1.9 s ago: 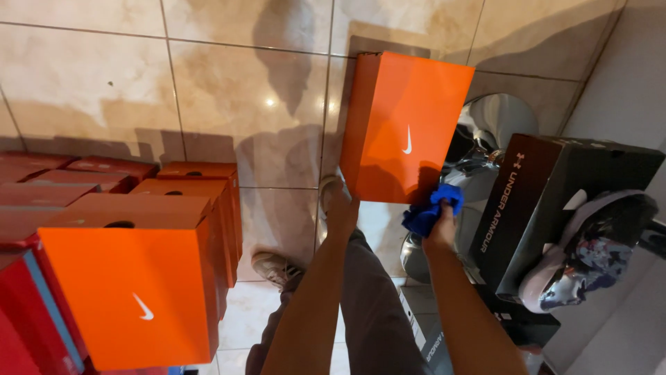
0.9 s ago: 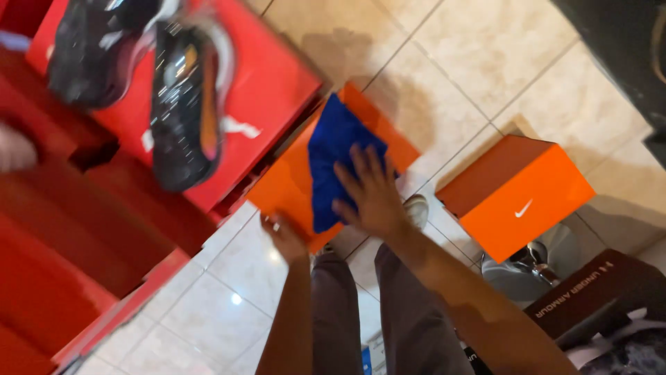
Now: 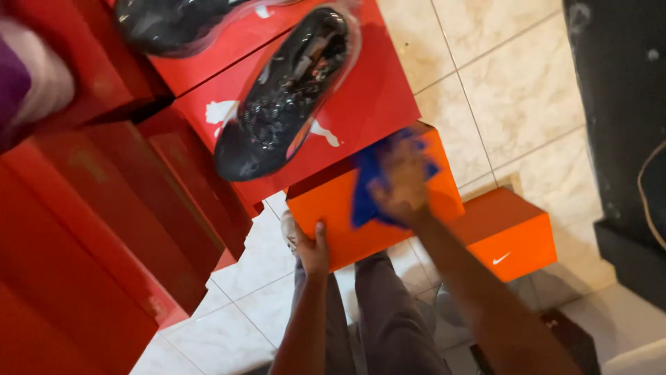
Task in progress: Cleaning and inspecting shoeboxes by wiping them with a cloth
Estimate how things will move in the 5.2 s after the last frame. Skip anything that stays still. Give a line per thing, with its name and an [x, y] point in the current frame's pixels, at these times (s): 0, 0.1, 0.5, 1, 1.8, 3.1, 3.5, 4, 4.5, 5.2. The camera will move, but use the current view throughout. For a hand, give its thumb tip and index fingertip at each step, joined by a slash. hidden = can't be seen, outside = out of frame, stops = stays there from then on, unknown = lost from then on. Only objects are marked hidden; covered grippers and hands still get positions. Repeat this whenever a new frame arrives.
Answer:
blue cleaning cloth: [387, 179] [400, 168] [298, 215] [302, 211] [294, 206] [401, 182] [360, 212] [389, 205] [419, 161] [441, 194]
orange Nike shoebox: [373, 196] [367, 204] [373, 192] [372, 195] [369, 183] [374, 189] [383, 179] [380, 185] [370, 199] [369, 198]
left hand: [319, 222]/[296, 210] [319, 218]/[294, 207] [314, 227]/[304, 225] [306, 216]/[292, 211] [305, 219]/[301, 212] [310, 201]/[311, 203] [313, 205]/[317, 210] [312, 209]/[292, 201] [308, 215]/[291, 204] [306, 216]/[288, 204]
right hand: [371, 181]/[383, 151] [378, 165]/[389, 135] [288, 163]/[304, 139] [302, 163]/[314, 126] [265, 193]/[273, 167] [380, 196]/[402, 160] [345, 231]/[347, 197] [371, 214]/[389, 187] [406, 150]/[415, 129] [437, 177]/[440, 177]

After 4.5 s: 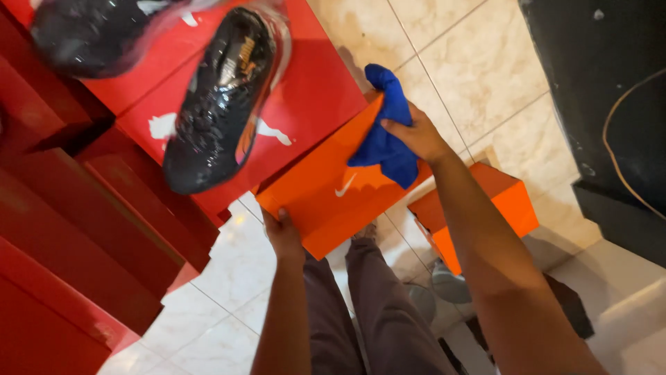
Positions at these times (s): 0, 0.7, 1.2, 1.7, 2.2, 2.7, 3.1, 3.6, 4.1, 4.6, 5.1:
blue cleaning cloth: [388, 133] [415, 167] [328, 240] [378, 202] [397, 175] [317, 275] [350, 246] [245, 239] [268, 224] [270, 220] [288, 173]
orange Nike shoebox: [341, 179] [340, 179] [349, 173] [354, 175] [353, 169] [352, 168] [351, 152] [319, 148] [321, 176] [328, 179] [324, 182]
left hand: [280, 205]/[261, 196] [278, 205]/[258, 195] [279, 209]/[264, 195] [287, 210]/[268, 198] [290, 205]/[273, 191] [292, 200]/[268, 191] [322, 277]/[300, 230] [261, 252]/[228, 250] [246, 210]/[250, 209] [253, 214]/[259, 208] [324, 149]/[309, 153]
right hand: [372, 123]/[381, 100] [408, 148]/[413, 150] [338, 241]/[344, 223] [403, 181]/[386, 177] [408, 153]/[414, 153] [302, 289]/[307, 277] [371, 274]/[362, 240] [355, 127]/[394, 62] [358, 165]/[395, 128] [361, 165]/[401, 128] [357, 172]/[395, 130]

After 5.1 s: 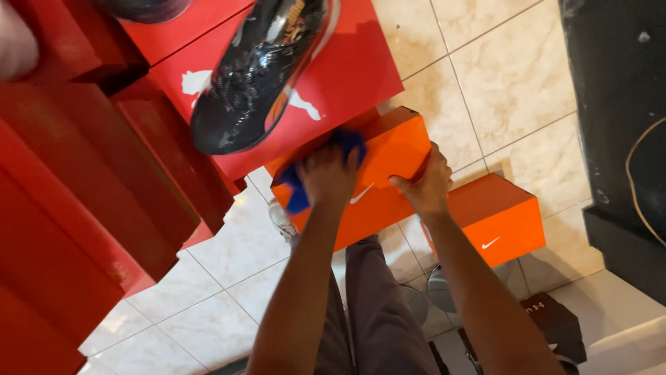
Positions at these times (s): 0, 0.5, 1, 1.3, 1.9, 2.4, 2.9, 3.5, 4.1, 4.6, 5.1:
blue cleaning cloth: [317, 170] [338, 156] [378, 140] [284, 188] [291, 291] [275, 292] [370, 261] [355, 202] [297, 184] [255, 231] [358, 200]
orange Nike shoebox: [357, 182] [363, 183] [352, 190] [354, 188] [351, 197] [331, 180] [341, 215] [325, 211] [319, 204] [312, 262] [306, 283]
left hand: [356, 151]/[338, 153] [374, 118]/[366, 127] [395, 116]/[384, 120] [289, 173]/[276, 167] [279, 264]/[289, 260] [256, 284]/[279, 261] [229, 280]/[230, 264] [245, 232]/[237, 213] [237, 244]/[236, 207] [228, 252]/[231, 225] [229, 249]/[238, 228]
right hand: [388, 177]/[427, 141] [388, 175]/[432, 143] [386, 184]/[425, 148] [389, 179]/[434, 145] [424, 168]/[438, 138] [458, 178]/[464, 150] [382, 241]/[384, 206] [347, 218]/[391, 189] [285, 216]/[287, 191] [268, 253]/[254, 241] [350, 211]/[360, 195]

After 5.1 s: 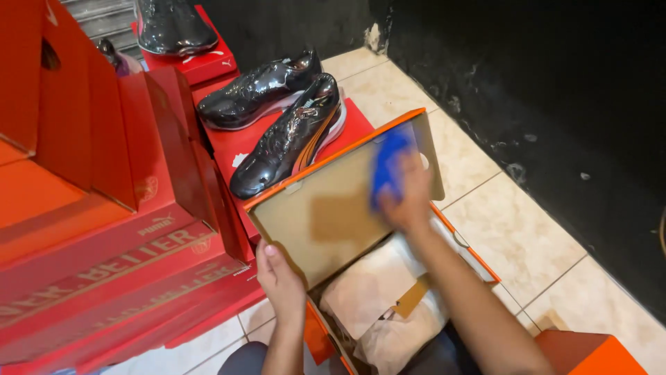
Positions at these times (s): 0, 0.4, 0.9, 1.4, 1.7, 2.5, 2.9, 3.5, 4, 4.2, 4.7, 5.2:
blue cleaning cloth: [390, 169] [387, 166] [354, 177] [329, 206] [361, 173] [532, 276] [451, 254] outside [647, 359] [629, 345] [631, 337] [628, 330]
orange Nike shoebox: [364, 248] [361, 252] [366, 249] [354, 247] [361, 242] [383, 278] [384, 265] [631, 305] outside [613, 370] [621, 364] [614, 357]
left hand: [268, 249]/[275, 241] [269, 248]/[269, 238] [272, 244]/[270, 234] [258, 247]/[265, 239] [267, 248]/[267, 237] [337, 306]/[290, 282] [336, 294]/[314, 274] [522, 336]/[487, 285] outside/[518, 368] outside/[521, 359] outside/[547, 372] outside/[534, 358]
right hand: [387, 186]/[391, 162] [377, 183]/[389, 158] [342, 200]/[349, 185] [327, 263]/[321, 214] [341, 201]/[359, 168] [472, 252]/[466, 244] [461, 241]/[455, 235] outside outside/[660, 356] [651, 345]/[646, 349] [654, 336]/[645, 338] [653, 333]/[649, 339]

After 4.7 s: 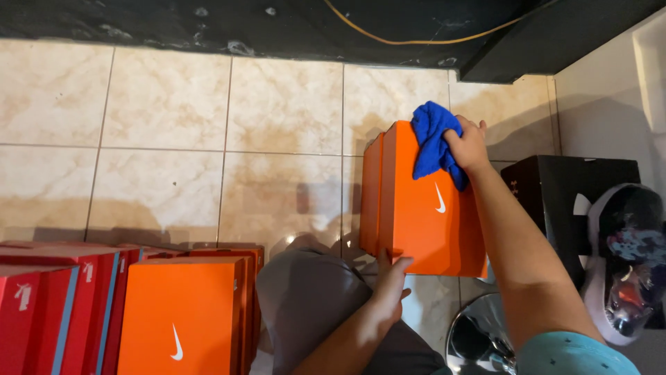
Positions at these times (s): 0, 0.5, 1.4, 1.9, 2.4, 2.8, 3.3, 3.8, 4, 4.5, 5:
blue cleaning cloth: [437, 142] [432, 137] [435, 129] [435, 132] [435, 131] [452, 135] [148, 366] [139, 334] outside outside outside
orange Nike shoebox: [435, 200] [428, 197] [432, 195] [428, 199] [426, 198] [396, 231] stops
orange Nike shoebox: [179, 325] [179, 325] [179, 325] [179, 325] [179, 325] [179, 325] [216, 331] [232, 307] [229, 303] [239, 299] [241, 309]
left hand: [409, 260]/[402, 252] [406, 262]/[390, 245] [424, 294]/[411, 296] [424, 287]/[419, 277] [423, 290]/[413, 261] [387, 330]/[398, 310] outside outside outside outside outside
right hand: [448, 128]/[446, 131] [446, 125]/[448, 129] [452, 119]/[455, 125] [451, 122]/[454, 128] [452, 122]/[455, 128] [469, 141]/[480, 112] outside/[155, 367] [162, 356]/[125, 335] outside outside outside

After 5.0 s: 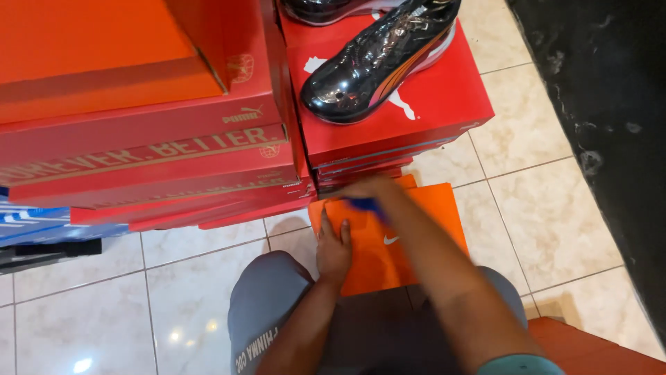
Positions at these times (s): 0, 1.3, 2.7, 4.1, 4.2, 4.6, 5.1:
blue cleaning cloth: [364, 205] [373, 241] [374, 221] [435, 216] [435, 197] [461, 262] [462, 248]
orange Nike shoebox: [389, 237] [399, 232] [408, 232] [385, 231] [383, 232] [381, 229] [389, 227]
left hand: [345, 222]/[323, 211] [344, 214]/[332, 206] [348, 221]/[339, 214] [396, 223]/[392, 195] [395, 223]/[390, 197] [393, 221]/[389, 196] [399, 218]/[394, 194]
right hand: [337, 190]/[339, 193] [363, 269]/[358, 237] [356, 229]/[359, 199] [421, 203]/[437, 189] [431, 179]/[430, 176] [453, 239]/[447, 235] [456, 224]/[452, 229]

